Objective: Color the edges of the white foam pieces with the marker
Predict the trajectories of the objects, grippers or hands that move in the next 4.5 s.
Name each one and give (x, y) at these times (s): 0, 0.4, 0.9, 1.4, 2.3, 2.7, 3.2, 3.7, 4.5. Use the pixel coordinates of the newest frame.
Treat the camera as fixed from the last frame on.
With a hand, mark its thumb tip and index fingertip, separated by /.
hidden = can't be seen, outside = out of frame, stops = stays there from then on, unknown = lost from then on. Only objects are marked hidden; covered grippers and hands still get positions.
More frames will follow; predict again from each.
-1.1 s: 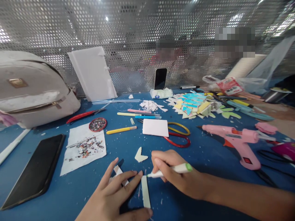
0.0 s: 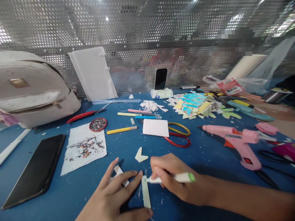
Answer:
white marker with green end: (171, 179) (172, 183) (169, 174) (170, 173) (171, 174) (169, 172) (172, 175) (172, 182) (171, 190)
pale green foam strip: (146, 192) (146, 192) (146, 192) (146, 192) (145, 192) (145, 192) (141, 191) (140, 202) (141, 204)
left hand: (138, 211)/(150, 199) (137, 209)/(152, 202) (138, 209)/(154, 205) (139, 210)/(154, 196) (139, 211)/(145, 183) (143, 207)/(144, 169) (138, 206)/(139, 197) (130, 191)/(138, 186) (130, 192)/(140, 188)
right hand: (154, 165)/(162, 182) (155, 168)/(163, 184) (153, 164)/(162, 179) (156, 159)/(161, 177) (155, 162)/(160, 181) (152, 161)/(160, 175) (155, 162)/(163, 182) (154, 176)/(163, 193) (152, 193)/(164, 203)

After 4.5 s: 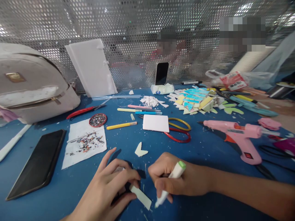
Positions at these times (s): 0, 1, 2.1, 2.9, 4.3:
white marker with green end: (171, 183) (169, 181) (167, 182) (163, 183) (174, 173)
pale green foam strip: (141, 196) (141, 196) (143, 201) (143, 202) (132, 161)
left hand: (130, 185)/(140, 182) (130, 186)/(140, 182) (128, 184)/(138, 174) (128, 184)/(138, 176) (121, 151)/(127, 141)
right hand: (152, 186)/(164, 196) (153, 185)/(164, 194) (151, 191)/(155, 194) (154, 204)/(151, 196) (158, 156)/(163, 184)

